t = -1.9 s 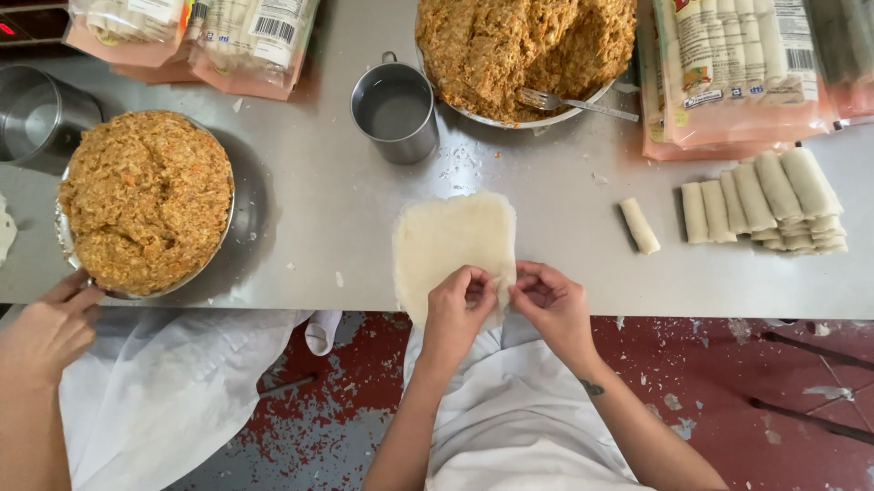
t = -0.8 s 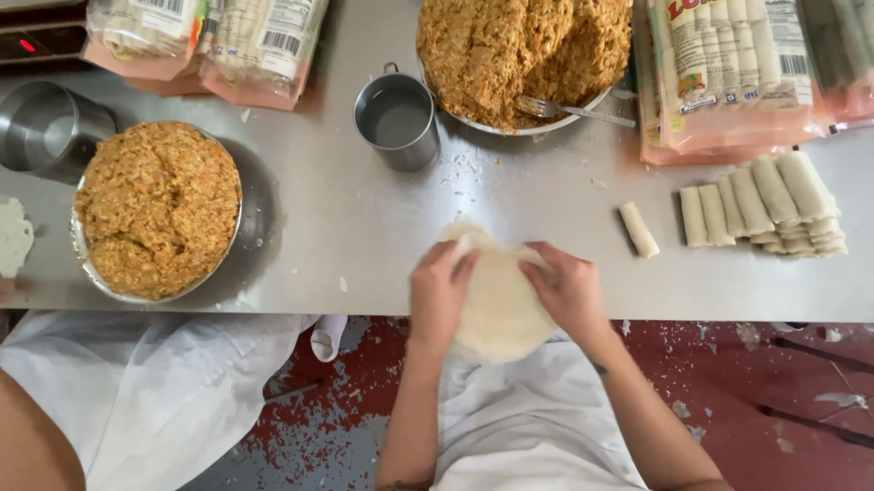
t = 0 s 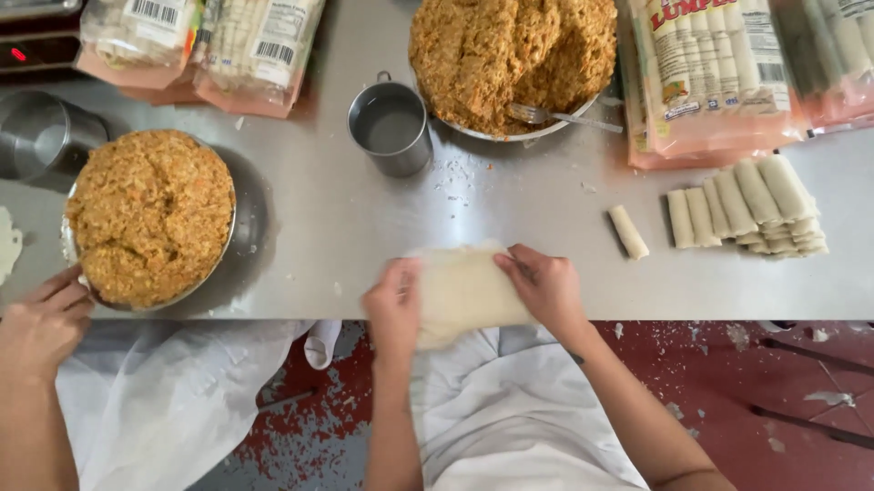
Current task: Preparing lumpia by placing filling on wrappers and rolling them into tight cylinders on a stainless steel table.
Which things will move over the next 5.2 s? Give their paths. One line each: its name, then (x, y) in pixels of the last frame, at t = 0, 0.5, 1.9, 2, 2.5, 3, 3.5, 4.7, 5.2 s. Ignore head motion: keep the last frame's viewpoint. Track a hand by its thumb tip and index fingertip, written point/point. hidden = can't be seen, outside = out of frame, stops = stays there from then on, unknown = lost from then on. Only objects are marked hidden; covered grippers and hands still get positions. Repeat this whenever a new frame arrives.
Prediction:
stack of lumpia wrappers: (467, 292) (389, 275) (381, 268) stops
thin lumpia wrapper: hidden (226, 359) (524, 282) (524, 275) (512, 286) (515, 279) (519, 273) (515, 268) (514, 267)
metal fork: (563, 117) (563, 117) (563, 117) (563, 117) (563, 117) (563, 117) (563, 117) (550, 125) (547, 129)
left hand: (414, 266)/(416, 263) (106, 441)/(134, 451) (487, 263)/(483, 232) (480, 242)/(474, 207) (430, 287)/(405, 248) (512, 354)/(513, 283) (530, 316)/(472, 254) (547, 298)/(533, 252) (547, 297)/(532, 253)
right hand: (500, 263)/(509, 260) (425, 229)/(435, 235) (562, 257)/(572, 222) (555, 237)/(572, 226) (447, 187)/(433, 162) (414, 168)/(417, 138) (489, 255)/(462, 227) (550, 136)/(541, 130) (544, 129)/(541, 129)

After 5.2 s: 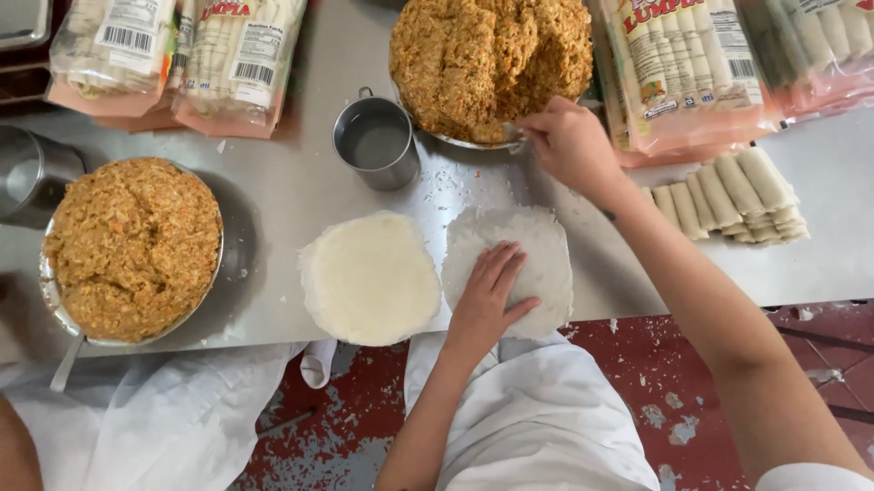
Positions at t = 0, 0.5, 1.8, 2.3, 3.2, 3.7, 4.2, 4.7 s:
thin lumpia wrapper: (508, 271) (508, 277) (507, 273) (514, 259) (509, 260) (509, 264) (508, 255) (506, 252)
metal fork: (530, 132) (489, 150) (564, 280) (547, 127) (547, 114) stops
left hand: (543, 299)/(525, 256) (541, 301)/(526, 257) (513, 323)/(489, 275) (507, 270)/(501, 257) (483, 278)/(492, 268) (473, 292)/(471, 293) (521, 294)/(514, 275) (501, 273)/(499, 262)
right hand: (527, 133)/(524, 133) (491, 170)/(488, 170) (564, 286)/(564, 286) (539, 170)/(528, 133) (539, 265)/(541, 267) (546, 272)/(566, 276) (525, 281)/(523, 277) (525, 265)/(522, 255)

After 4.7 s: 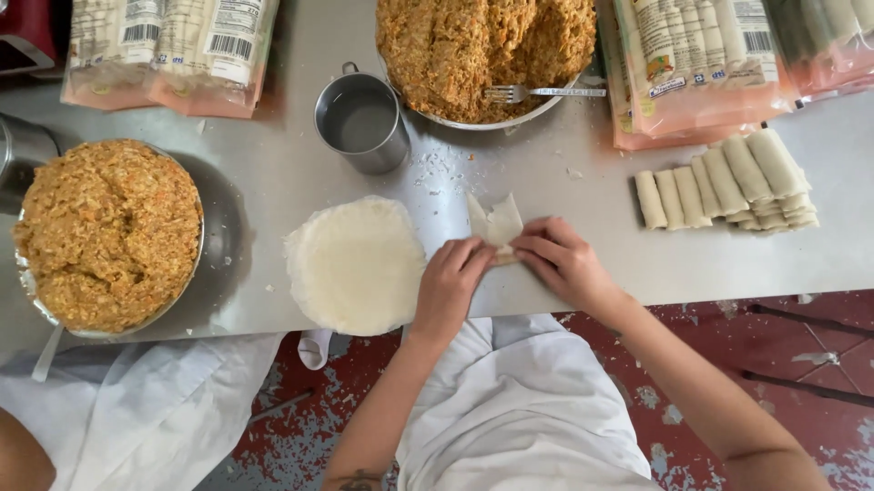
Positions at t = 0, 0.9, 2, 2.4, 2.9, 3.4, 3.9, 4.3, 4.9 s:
stack of lumpia wrappers: (355, 266) (355, 266) (355, 266) (355, 266) (355, 266) (355, 266) (389, 259) (439, 257) (490, 291)
thin lumpia wrapper: (498, 239) (493, 213) (512, 250) (506, 242) (508, 237) (678, 227) hidden hidden hidden
thin lumpia wrapper: hidden hidden hidden hidden hidden hidden hidden (494, 276) (464, 244)
left hand: (494, 260)/(492, 249) (478, 214)/(480, 205) (496, 263)/(502, 250) (495, 254)/(498, 240) (502, 253)/(501, 224) (408, 272)/(394, 244) (437, 279)/(436, 275) (463, 278)/(461, 268) (461, 254)/(460, 253)
right hand: (518, 253)/(516, 242) (512, 209)/(505, 201) (528, 253)/(519, 235) (518, 245)/(512, 229) (507, 250)/(500, 222) (661, 214)/(684, 183) (494, 291)/(487, 263) (517, 288)/(521, 252) (519, 271)/(511, 254)

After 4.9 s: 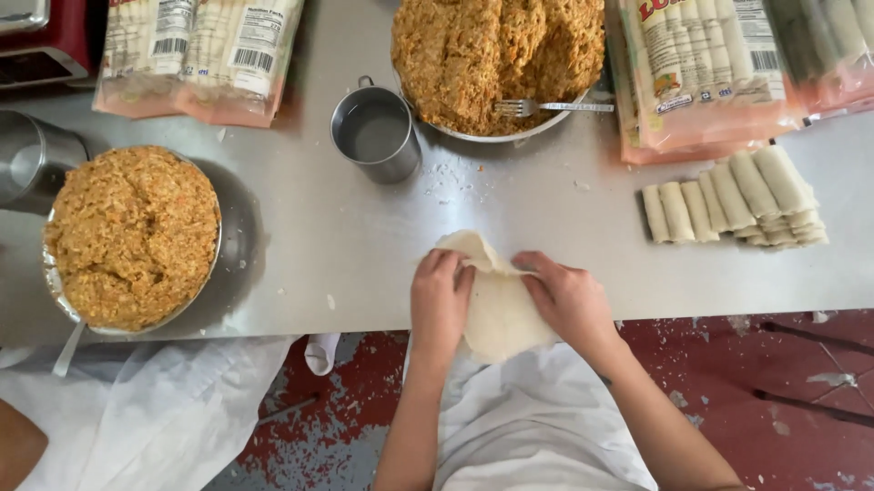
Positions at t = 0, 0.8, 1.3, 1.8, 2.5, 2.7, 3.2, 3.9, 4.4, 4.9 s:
stack of lumpia wrappers: (497, 300) (378, 266) (341, 259) stops
thin lumpia wrapper: (472, 254) (290, 363) (517, 332) (512, 274) (507, 279) (514, 275) (501, 275) (512, 278) stops
metal fork: (553, 106) (553, 106) (553, 106) (553, 106) (553, 106) (553, 106) (553, 106) (566, 104) (549, 109) (547, 171)
left hand: (470, 263)/(469, 262) (231, 383)/(253, 399) (464, 315)/(455, 318) (520, 290)/(478, 239) (507, 318)/(466, 274) (506, 318)/(462, 274) (520, 328)/(465, 276) (511, 301)/(480, 256) (510, 299)/(481, 257) (510, 329)/(485, 276)
right hand: (527, 281)/(519, 264) (423, 260)/(408, 252) (548, 288)/(546, 285) (521, 239)/(518, 218) (472, 215)/(468, 199) (527, 241)/(504, 206) (521, 258)/(499, 224) (587, 124)/(578, 118) (550, 118)/(535, 112) (548, 185)/(571, 195)

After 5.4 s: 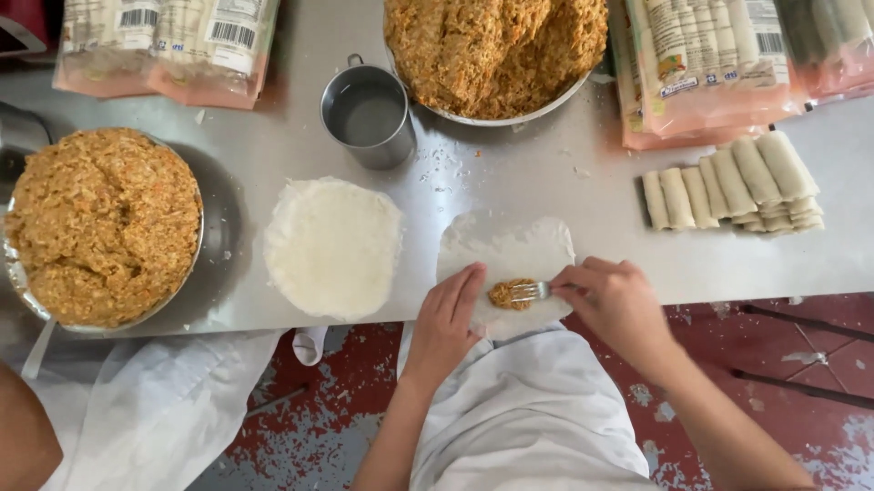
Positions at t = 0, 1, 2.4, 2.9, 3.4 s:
thin lumpia wrapper: (505, 270) (506, 255) (506, 257) (499, 251) (497, 237)
metal fork: (554, 289) (560, 93) stops
left hand: (479, 308)/(485, 270) (490, 258)/(491, 235) (477, 284)/(473, 279) (512, 290)/(501, 263) (494, 264)/(500, 248)
right hand: (557, 291)/(556, 288) (525, 210)/(510, 173) (539, 266)/(564, 265) (515, 286)/(506, 276) (519, 259)/(510, 246)

